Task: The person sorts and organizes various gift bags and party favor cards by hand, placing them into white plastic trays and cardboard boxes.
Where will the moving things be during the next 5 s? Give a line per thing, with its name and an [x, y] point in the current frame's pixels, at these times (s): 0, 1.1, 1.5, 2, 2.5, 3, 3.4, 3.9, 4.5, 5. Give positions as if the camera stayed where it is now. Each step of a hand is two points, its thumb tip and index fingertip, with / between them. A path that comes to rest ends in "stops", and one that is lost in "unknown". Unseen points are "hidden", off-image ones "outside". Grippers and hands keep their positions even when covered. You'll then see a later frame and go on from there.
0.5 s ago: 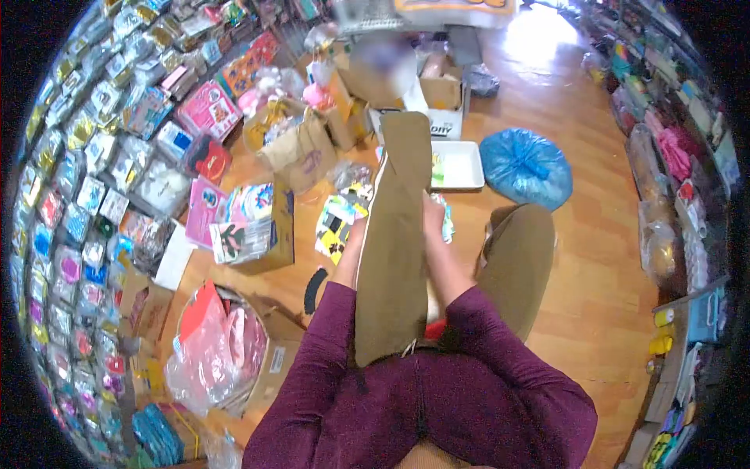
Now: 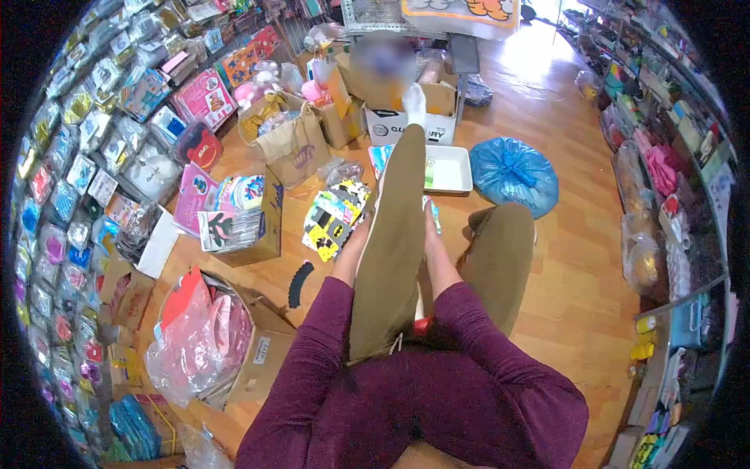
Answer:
flat yellow and grey Batman favor box: [325, 232] [325, 232] [325, 232] [325, 232] [325, 232] [325, 232] [326, 227] [357, 182] [399, 173] [397, 177]
stack of flat Captain America favor boxes: hidden hidden hidden hidden hidden hidden [334, 206] [334, 206] [330, 231] [320, 233]
left hand: [367, 216]/[369, 217] [368, 260]/[372, 268] [363, 261]/[371, 268] [318, 259]/[330, 262] [317, 242]/[320, 246] [326, 242]/[312, 246] [323, 239]/[306, 242] [353, 188]/[352, 187] [325, 233]/[306, 218] [311, 228]/[303, 225]
right hand: [428, 199]/[404, 203] [421, 222]/[401, 225] [419, 217]/[400, 218] [371, 220]/[377, 239] [413, 215]/[417, 222] [395, 219]/[397, 221] [351, 220]/[355, 218] [372, 190]/[373, 188] [412, 181]/[413, 178] [411, 184]/[412, 179]

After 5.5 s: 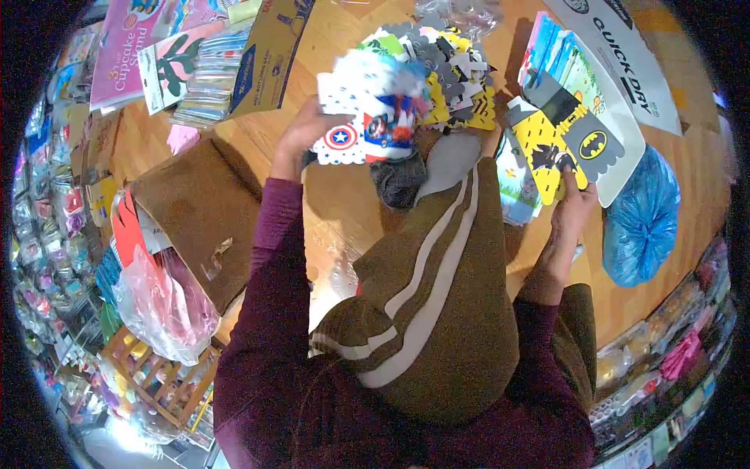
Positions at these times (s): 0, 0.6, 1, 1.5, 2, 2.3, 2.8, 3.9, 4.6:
flat yellow and grey Batman favor box: [559, 136] [585, 126] [430, 85] [442, 97] hidden hidden hidden [495, 129] [513, 116]
stack of flat Captain America favor boxes: [367, 115] [405, 77] [391, 37] [455, 45] [401, 87] [388, 92] [412, 75] [544, 167] [562, 104]
left hand: [353, 121]/[350, 104] [362, 73]/[377, 67] [386, 83]/[400, 72] [401, 92]/[410, 83] [411, 62]/[427, 59] [392, 80]/[411, 77] [412, 70]/[429, 70] [491, 102]/[499, 65] [490, 103]/[492, 90]
right hand: [566, 167]/[572, 159] [591, 163]/[591, 153] [454, 123]/[461, 115] [515, 111]/[522, 96] [404, 174]/[405, 132] [447, 140]/[460, 120] [420, 129]/[439, 88] [545, 122]/[539, 109] [575, 113]/[562, 85]

